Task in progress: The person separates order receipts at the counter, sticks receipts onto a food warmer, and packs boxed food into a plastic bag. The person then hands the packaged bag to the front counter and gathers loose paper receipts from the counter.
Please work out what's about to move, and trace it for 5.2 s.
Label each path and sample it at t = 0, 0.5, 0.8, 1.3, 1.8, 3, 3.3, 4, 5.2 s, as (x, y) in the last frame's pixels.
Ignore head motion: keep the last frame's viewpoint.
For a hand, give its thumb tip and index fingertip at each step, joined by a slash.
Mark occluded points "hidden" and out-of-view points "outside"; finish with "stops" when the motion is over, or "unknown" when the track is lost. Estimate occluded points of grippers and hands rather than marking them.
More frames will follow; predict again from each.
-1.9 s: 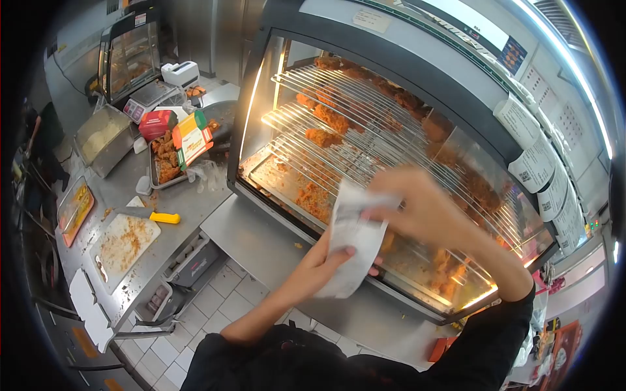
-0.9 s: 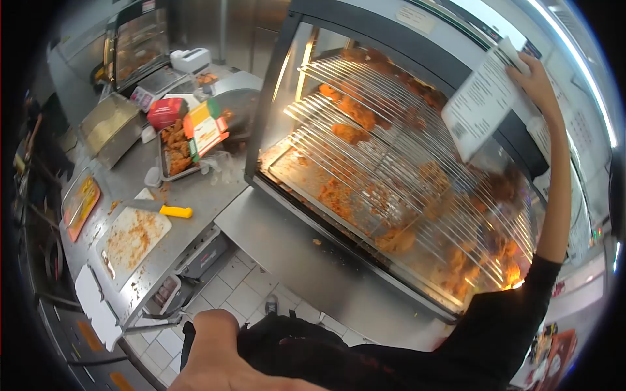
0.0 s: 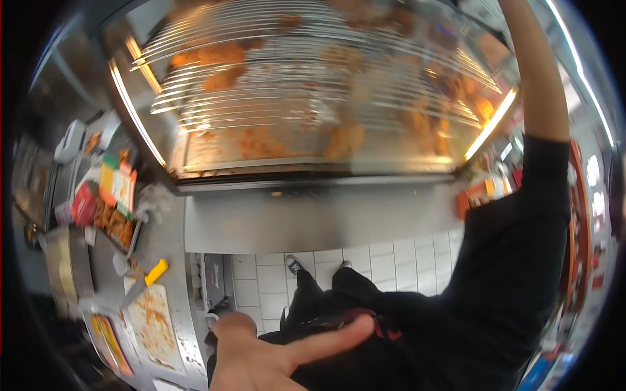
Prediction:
long white order receipt: hidden (498, 191) (498, 191) (498, 191) (498, 188) (472, 222) (471, 224) (456, 238) (467, 248)

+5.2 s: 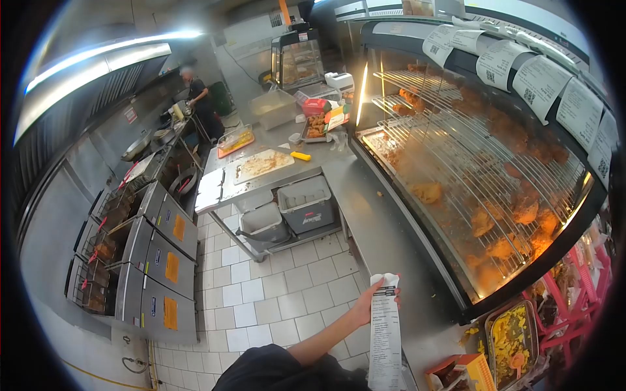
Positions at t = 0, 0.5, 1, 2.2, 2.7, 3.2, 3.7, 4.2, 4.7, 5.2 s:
long white order receipt: (385, 337) hidden hidden (317, 289) (258, 283) (240, 262) (220, 283) (257, 253) (263, 275) (288, 273)

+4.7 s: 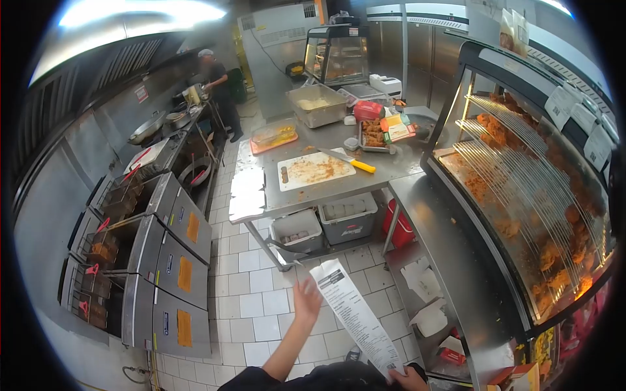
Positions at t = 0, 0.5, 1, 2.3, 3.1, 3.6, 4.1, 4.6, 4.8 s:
long white order receipt: (356, 318) (378, 311) (463, 302) (481, 327) stops
left hand: (297, 280)/(313, 277) (349, 287)/(373, 289) (303, 363)/(303, 367) (482, 335)/(481, 314) (478, 341)/(479, 312) (479, 337)/(482, 314) (524, 376)/(533, 361) (516, 374)/(528, 366) (514, 374)/(527, 366)
right hand: (392, 371)/(390, 373) (399, 367)/(401, 364) (465, 349)/(463, 346) (489, 378)/(484, 381) (481, 324)/(481, 325) (489, 374)/(486, 378) outside outside outside

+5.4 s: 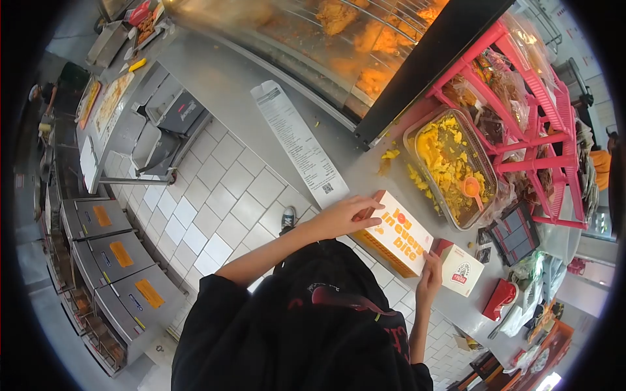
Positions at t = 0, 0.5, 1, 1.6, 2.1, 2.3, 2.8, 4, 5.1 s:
orange and white "joy in every bite" food box: (397, 234) (395, 232) (395, 231) (394, 229) (388, 229) (388, 229) (389, 228) (397, 261) (459, 272)
left hand: (374, 223)/(383, 207) (376, 217)/(365, 199) (379, 214)/(366, 194) (339, 203)/(357, 208) (299, 267)/(298, 254) (285, 263)/(283, 252) (364, 222)/(360, 211) (379, 263)/(381, 244) (459, 305)/(457, 287)
right hand: (424, 265)/(428, 252) (423, 263)/(420, 256) (425, 261)/(414, 256) (410, 263)/(422, 254) (390, 286)/(387, 294) (373, 303)/(371, 307) (408, 264)/(411, 260) (429, 311)/(449, 295) (491, 330)/(487, 332)

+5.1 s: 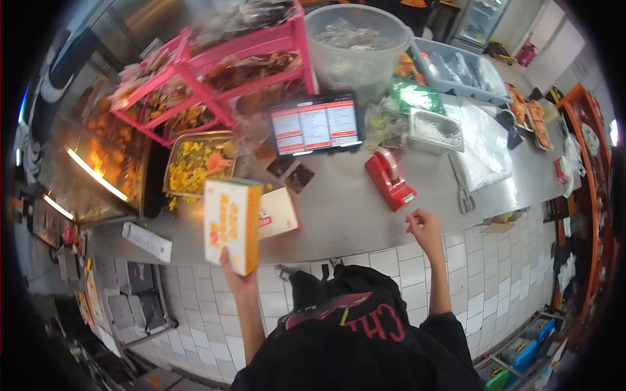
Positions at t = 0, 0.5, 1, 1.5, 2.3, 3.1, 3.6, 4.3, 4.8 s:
orange and white "joy in every bite" food box: (231, 224) (283, 221) (324, 251) (258, 210) stops
left hand: (222, 250)/(228, 237) (262, 254)/(273, 239) (282, 271)/(295, 257) (224, 224)/(207, 218) (277, 318)/(275, 312) (277, 315)/(277, 309) (312, 289)/(316, 284) (496, 157)/(493, 151) (491, 159)/(489, 145)
right hand: (408, 218)/(408, 223) (302, 253)/(314, 256) (351, 218)/(352, 219) (348, 297)/(357, 297) (314, 174)/(315, 166) (330, 174)/(329, 167) (481, 165)/(481, 161) (499, 137)/(497, 135) (496, 128)/(495, 129)

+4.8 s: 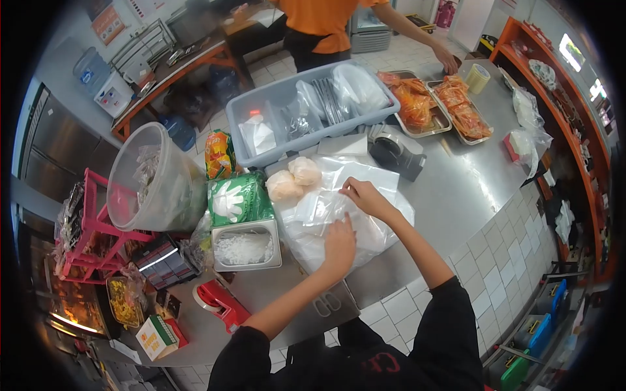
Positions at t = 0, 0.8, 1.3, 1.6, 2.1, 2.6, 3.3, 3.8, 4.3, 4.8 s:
clear plastic bag: (342, 210) (346, 201) (421, 209) (386, 249) (282, 305) (215, 355) (202, 375) (193, 384) outside (209, 383)
left hand: (355, 235)/(347, 217) (356, 212)/(355, 196) (321, 280)/(366, 231) (317, 318)/(332, 300) (231, 359)/(234, 355) (185, 382)/(188, 380) outside outside outside outside/(193, 389)
right hand: (346, 193)/(349, 191) (371, 191)/(369, 187) (496, 162)/(473, 145) (464, 223)/(456, 209) (332, 278)/(325, 271) (220, 349)/(225, 348) (186, 358)/(189, 352) outside outside (180, 381)/(181, 378)

